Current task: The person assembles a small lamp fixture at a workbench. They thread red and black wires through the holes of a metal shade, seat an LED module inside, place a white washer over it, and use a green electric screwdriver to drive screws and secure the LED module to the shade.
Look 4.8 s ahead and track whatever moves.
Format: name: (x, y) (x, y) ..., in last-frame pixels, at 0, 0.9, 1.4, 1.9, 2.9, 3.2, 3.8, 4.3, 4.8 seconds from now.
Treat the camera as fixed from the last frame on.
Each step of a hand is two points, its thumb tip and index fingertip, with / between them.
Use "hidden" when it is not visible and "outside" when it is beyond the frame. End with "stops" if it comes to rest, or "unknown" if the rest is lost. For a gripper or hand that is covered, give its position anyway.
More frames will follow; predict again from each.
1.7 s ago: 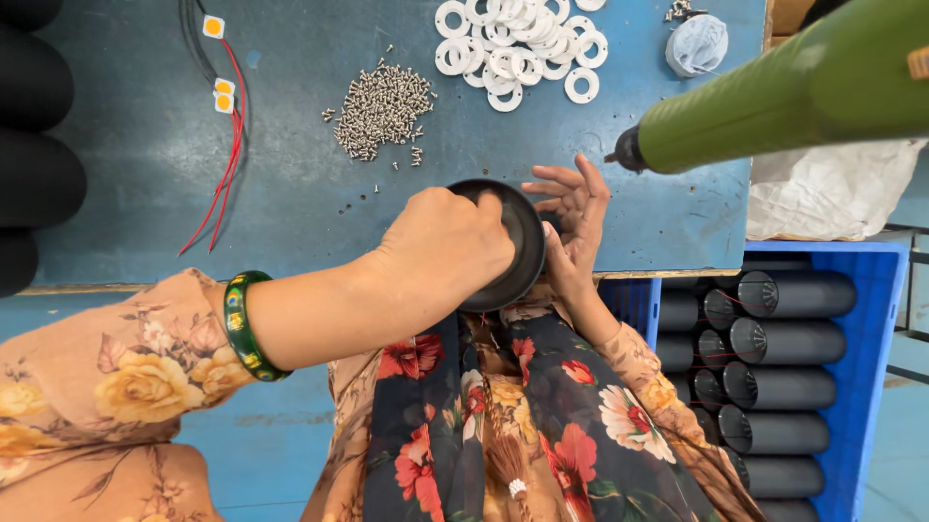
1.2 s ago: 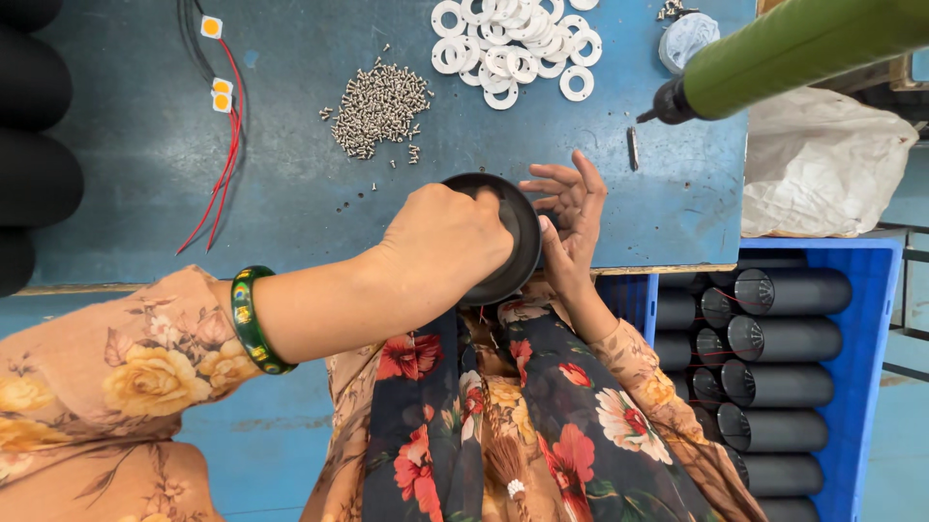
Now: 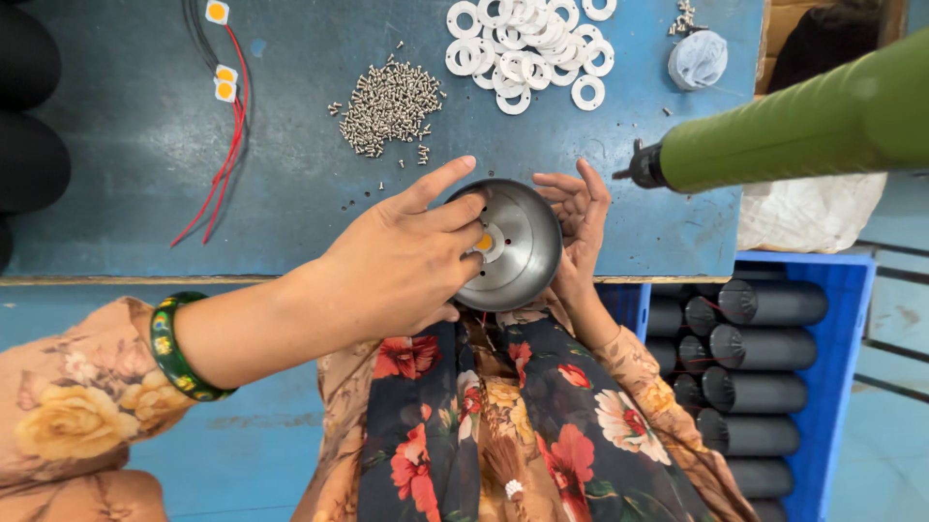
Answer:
LED module with red and black wires: (485, 242) (494, 243) (493, 241) (500, 241) (504, 247) (502, 246) (499, 243) (491, 237) (491, 237)
left hand: (442, 311)/(453, 262) (452, 269)/(458, 265) (451, 265)/(454, 261) (461, 275)/(467, 273) (462, 284)/(471, 276) (458, 282)/(471, 273) (450, 259)/(466, 256) (385, 175)/(379, 136) (405, 153)/(398, 133)
right hand: (532, 218)/(585, 145) (532, 217)/(584, 152) (533, 215)/(580, 154) (540, 216)/(576, 159) (559, 227)/(575, 168) (557, 206)/(577, 166) (553, 212)/(580, 166) (564, 211)/(583, 170) (576, 204)/(598, 169)

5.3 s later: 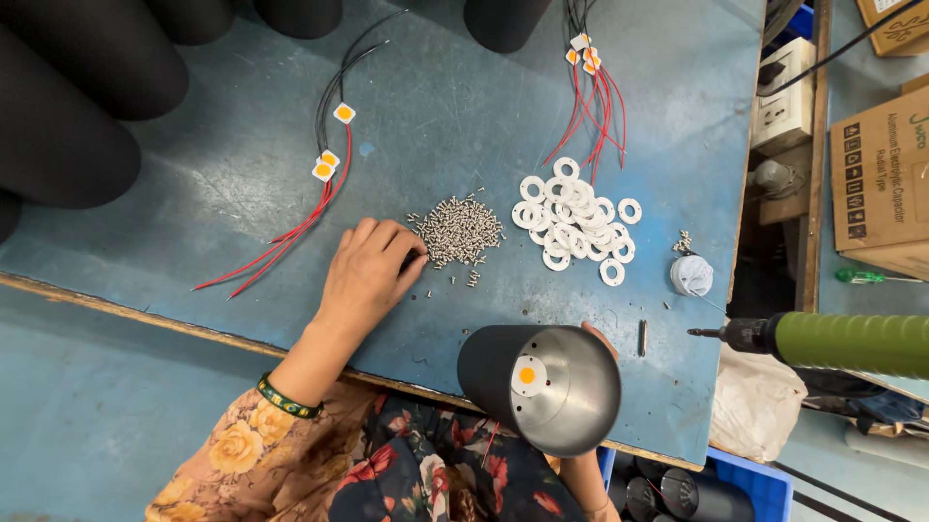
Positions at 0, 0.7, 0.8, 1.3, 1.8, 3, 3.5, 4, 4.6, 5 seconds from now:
green electric screwdriver: (823, 341) (823, 341) (823, 341) outside outside (797, 422) (806, 415) (802, 480) (798, 454) (809, 458)
small silver screw: hidden hidden hidden hidden hidden (529, 339) (534, 332) (556, 367) (525, 357) hidden
left hand: (422, 259)/(415, 251) (414, 247)/(414, 238) (413, 246)/(414, 236) (398, 238)/(401, 228) (423, 262)/(425, 242) (512, 341)/(520, 290) (524, 342)/(532, 281) (508, 445)/(518, 403) (477, 408)/(484, 388) (477, 405)/(481, 391)
right hand: (567, 362)/(581, 342) (849, 413)/(853, 379) outside outside outside outside outside outside outside/(877, 381) outside/(877, 378)

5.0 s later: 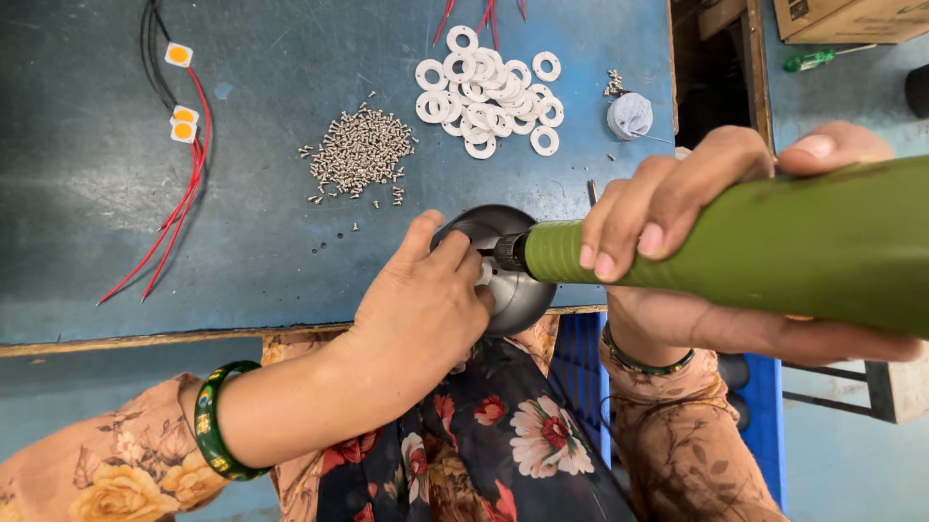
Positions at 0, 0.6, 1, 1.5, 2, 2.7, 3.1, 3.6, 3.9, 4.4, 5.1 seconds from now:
black metal lamp shade: (496, 271) (494, 274) (507, 273) (521, 266) (483, 269) (483, 269) (483, 269) (483, 269) (483, 269) (495, 265) (501, 269)
green electric screwdriver: (733, 249) (725, 250) (712, 212) (703, 163) (789, 262) (751, 256) (731, 241) (733, 231) (738, 247) (751, 289) (742, 305)
small silver screw: hidden hidden hidden hidden hidden hidden (452, 227) (476, 225) (484, 249) (502, 275) (484, 288)
left hand: (456, 316)/(457, 302) (448, 321)/(442, 311) (460, 309)/(458, 300) (472, 308)/(474, 300) (469, 295)/(488, 239) (333, 190)/(328, 177) (431, 223)/(447, 210) (453, 228)/(470, 216) (472, 256)/(479, 214) (500, 345)/(493, 205) (504, 341)/(490, 222)
right hand: outside/(805, 148) outside/(775, 152) (924, 292)/(734, 113) (922, 212)/(731, 79) outside outside/(881, 301) (919, 281)/(854, 283) outside/(856, 272) outside/(867, 289) outside/(884, 268) outside/(856, 245)

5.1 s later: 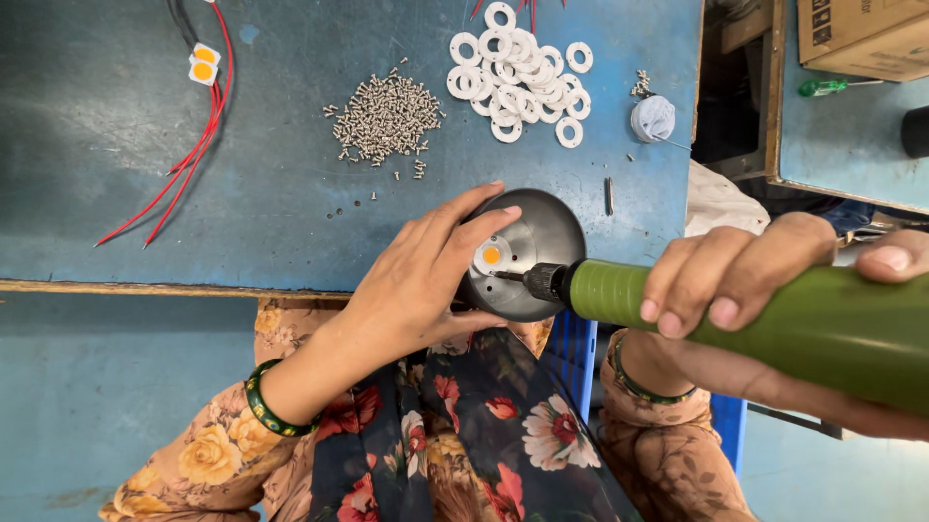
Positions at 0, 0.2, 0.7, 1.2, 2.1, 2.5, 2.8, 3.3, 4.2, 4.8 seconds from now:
black metal lamp shade: (518, 257) (520, 256) (526, 257) (534, 259) (521, 259) (523, 264) (524, 267) (528, 269) (535, 273) (531, 265)
green electric screwdriver: (748, 316) (745, 308) (723, 290) (718, 281) (768, 243) (758, 231) (750, 229) (751, 246) (740, 216) (733, 225)
left hand: (504, 329)/(509, 208) (503, 329)/(514, 211) (513, 332)/(528, 216) (519, 329)/(536, 218) (513, 330)/(522, 211) (506, 334)/(520, 216) (506, 334)/(524, 221) (515, 340)/(528, 225) (514, 339)/(535, 231) (512, 333)/(530, 221)
right hand: outside/(870, 269) outside/(848, 247) (837, 282)/(773, 233) (827, 257)/(759, 277) outside/(875, 184) outside/(821, 170) outside/(812, 167) outside/(848, 179) (900, 299)/(838, 129) (894, 325)/(809, 145)

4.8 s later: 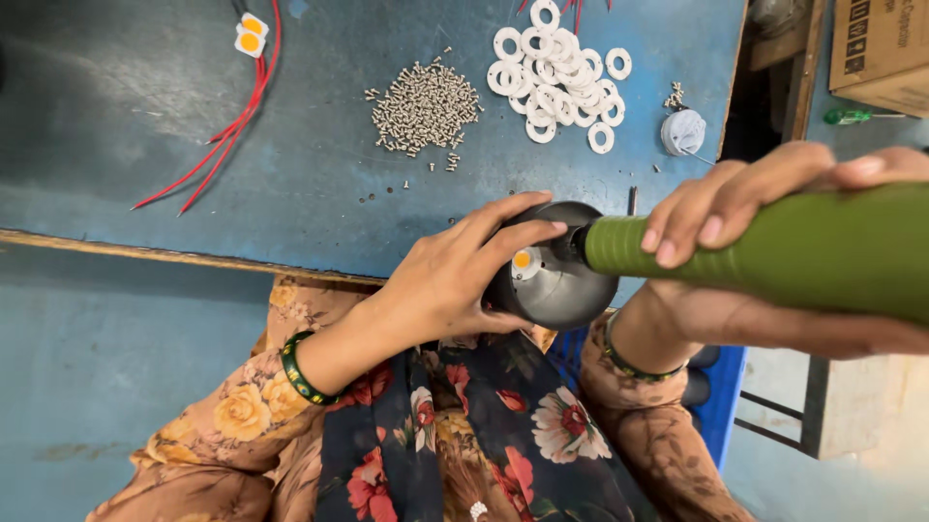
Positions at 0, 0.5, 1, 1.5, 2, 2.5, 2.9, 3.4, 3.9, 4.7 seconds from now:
black metal lamp shade: (550, 267) (546, 264) (534, 270) (532, 269) outside outside outside stops
black metal lamp shade: hidden hidden hidden hidden outside outside outside outside outside (500, 230)
green electric screwdriver: (762, 249) (814, 293) (777, 265) outside stops
left hand: (522, 331)/(556, 224) (517, 328)/(552, 220) (497, 335)/(534, 227) (507, 340)/(527, 228) (480, 41)/outside outside outside outside outside (389, 186)/(379, 138)
right hand: (906, 361)/(844, 178) outside/(928, 279) (793, 268)/(836, 217) (733, 282)/(720, 209) (565, 204)/(569, 187) (544, 221)/(550, 205) (539, 219)/(546, 204) (537, 196)/(544, 181) (498, 193)/(513, 175) (436, 274)/(507, 201)

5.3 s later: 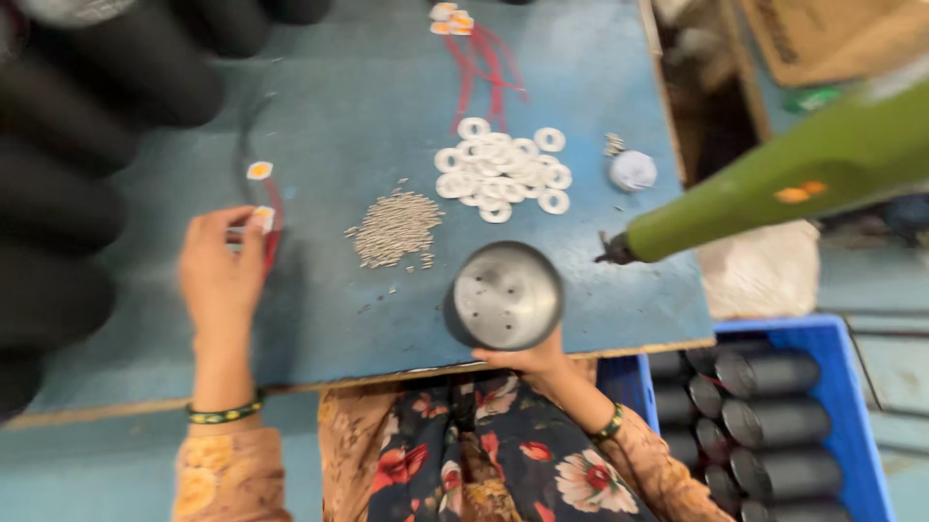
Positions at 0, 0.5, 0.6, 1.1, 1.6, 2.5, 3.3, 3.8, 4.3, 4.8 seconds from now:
black metal lamp shade: (504, 297) (449, 301) (444, 301) (472, 302) (489, 301) (490, 246) stops
LED module with red and black wires: (260, 171) (258, 167) (258, 166) (257, 163) (342, 252) (513, 380) (508, 347) (509, 347) (508, 348) (501, 346)
right hand: (481, 355)/(507, 282) (412, 362)/(469, 269) (409, 361)/(465, 264) (436, 369)/(493, 272) (467, 368)/(513, 276) (663, 195)/(674, 172) (646, 200)/(645, 193) (656, 207)/(655, 199) (663, 195)/(670, 179) (659, 202)/(661, 195)

